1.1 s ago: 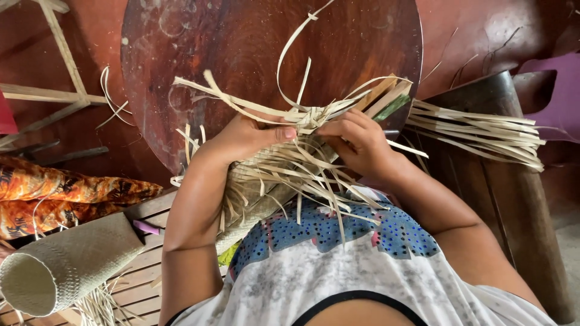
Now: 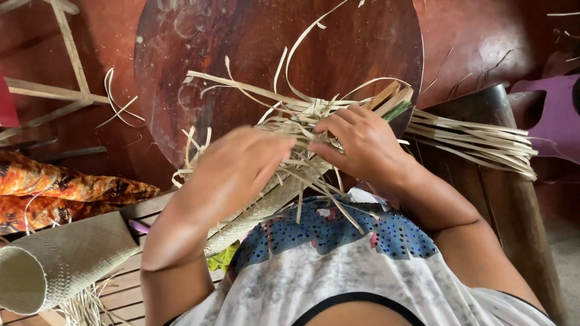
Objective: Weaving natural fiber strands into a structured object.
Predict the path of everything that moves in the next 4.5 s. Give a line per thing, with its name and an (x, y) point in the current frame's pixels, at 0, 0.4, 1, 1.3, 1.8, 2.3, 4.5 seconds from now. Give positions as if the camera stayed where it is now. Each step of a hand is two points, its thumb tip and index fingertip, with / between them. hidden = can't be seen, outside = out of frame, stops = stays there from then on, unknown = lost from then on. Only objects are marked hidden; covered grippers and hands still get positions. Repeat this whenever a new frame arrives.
partly woven fiber piece clamped on wooden sticks: (285, 168) (285, 175) (282, 167) (276, 178) (262, 159) (265, 168) (265, 168)
left hand: (286, 161)/(295, 142) (303, 140)/(315, 134) (286, 125)/(297, 119) (325, 145)/(334, 111) (336, 148)/(325, 155) (217, 215)/(221, 193) unknown
right hand: (309, 147)/(319, 132) (331, 164)/(334, 159) (422, 177)/(410, 183) (413, 133)/(406, 132) (340, 134)/(343, 138) (343, 157)/(336, 136) (316, 220)/(307, 213)

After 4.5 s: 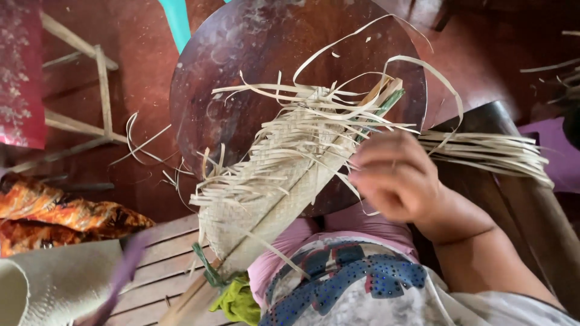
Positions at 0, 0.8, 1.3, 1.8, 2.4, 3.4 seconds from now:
partly woven fiber piece clamped on wooden sticks: (281, 172) (281, 172) (308, 177) (310, 185) (284, 190) (284, 190)
knife with purple handle: hidden (415, 146) (402, 141) (376, 128) (358, 143) (365, 140)
right hand: (361, 183)/(351, 177) (421, 159)/(415, 152) (417, 154)/(413, 135) (383, 155)/(384, 140) (371, 162)/(370, 173) (371, 157)/(369, 161)

